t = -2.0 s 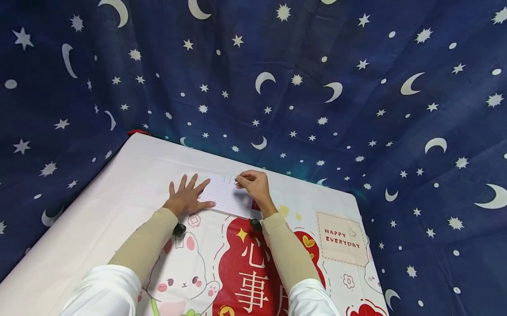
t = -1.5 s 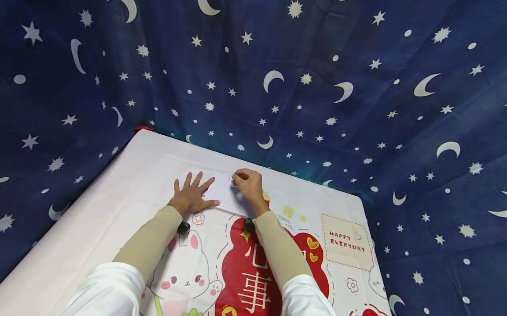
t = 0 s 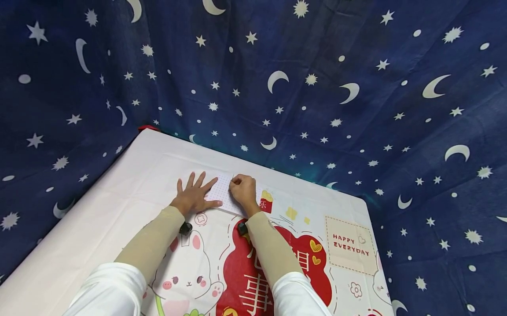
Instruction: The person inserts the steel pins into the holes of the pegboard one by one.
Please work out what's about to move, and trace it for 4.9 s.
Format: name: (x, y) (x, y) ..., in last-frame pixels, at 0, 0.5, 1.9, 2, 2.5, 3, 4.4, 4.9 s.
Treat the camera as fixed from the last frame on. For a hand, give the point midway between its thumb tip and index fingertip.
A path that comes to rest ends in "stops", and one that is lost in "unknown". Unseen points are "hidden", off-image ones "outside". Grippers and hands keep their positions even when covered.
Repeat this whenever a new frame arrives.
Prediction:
steel pin: hidden hidden (284, 215) (284, 215) (288, 216) (288, 209) (253, 192) (243, 187)
right hand: (232, 184) (232, 183) (291, 218) (290, 219) (290, 221) (293, 213) (255, 188) (245, 183)

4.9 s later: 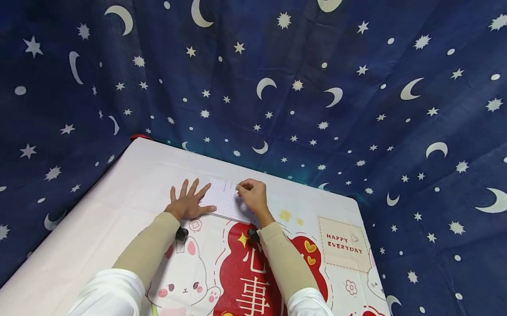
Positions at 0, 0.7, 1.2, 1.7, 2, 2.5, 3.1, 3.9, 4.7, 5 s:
right hand: (238, 187) (232, 188) (230, 188) (230, 189) (230, 189) (231, 189) (260, 195) (281, 221) stops

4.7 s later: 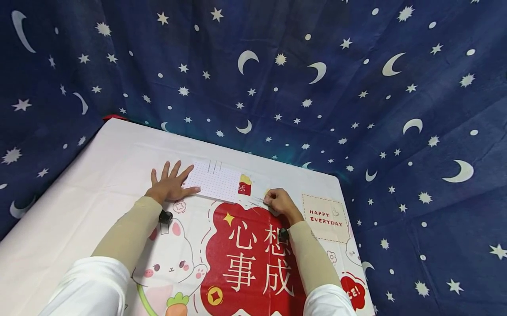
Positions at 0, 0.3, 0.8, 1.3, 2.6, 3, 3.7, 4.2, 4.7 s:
steel pin: (264, 199) (264, 197) (257, 187) (242, 177) (219, 173) stops
right hand: (267, 202) (266, 201) (259, 190) (244, 179) (220, 169) stops

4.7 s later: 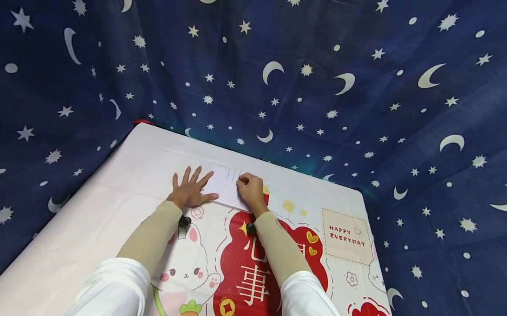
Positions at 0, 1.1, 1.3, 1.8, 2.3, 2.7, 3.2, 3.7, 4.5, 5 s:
steel pin: hidden (274, 212) (274, 212) (274, 212) (274, 211) (274, 205) (257, 190) (239, 182) (228, 183) (226, 183)
right hand: (239, 180) (277, 211) (277, 212) (276, 212) (275, 212) (276, 206) (259, 190) (240, 181) (230, 178) (227, 179)

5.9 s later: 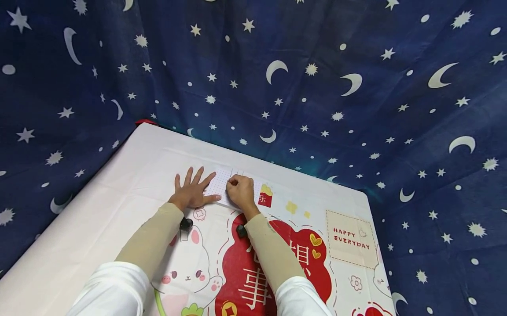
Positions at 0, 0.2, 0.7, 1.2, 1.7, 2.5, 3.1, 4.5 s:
right hand: (228, 184) (228, 184) (228, 182) (234, 183) (266, 192) (282, 218) stops

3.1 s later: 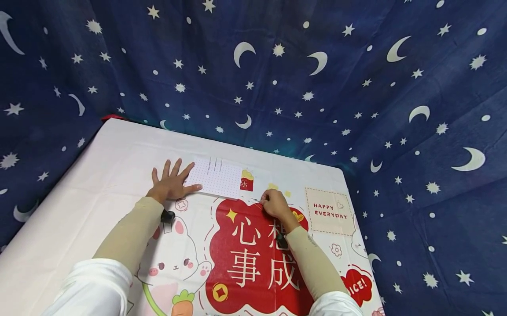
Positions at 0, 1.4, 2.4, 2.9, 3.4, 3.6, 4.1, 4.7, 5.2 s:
steel pin: (260, 201) (260, 201) (260, 201) (261, 201) (259, 193) (258, 191) (250, 184) (235, 180) (228, 175)
right hand: (262, 203) (263, 202) (262, 201) (262, 203) (261, 196) (259, 193) (252, 183) (238, 177) (230, 173)

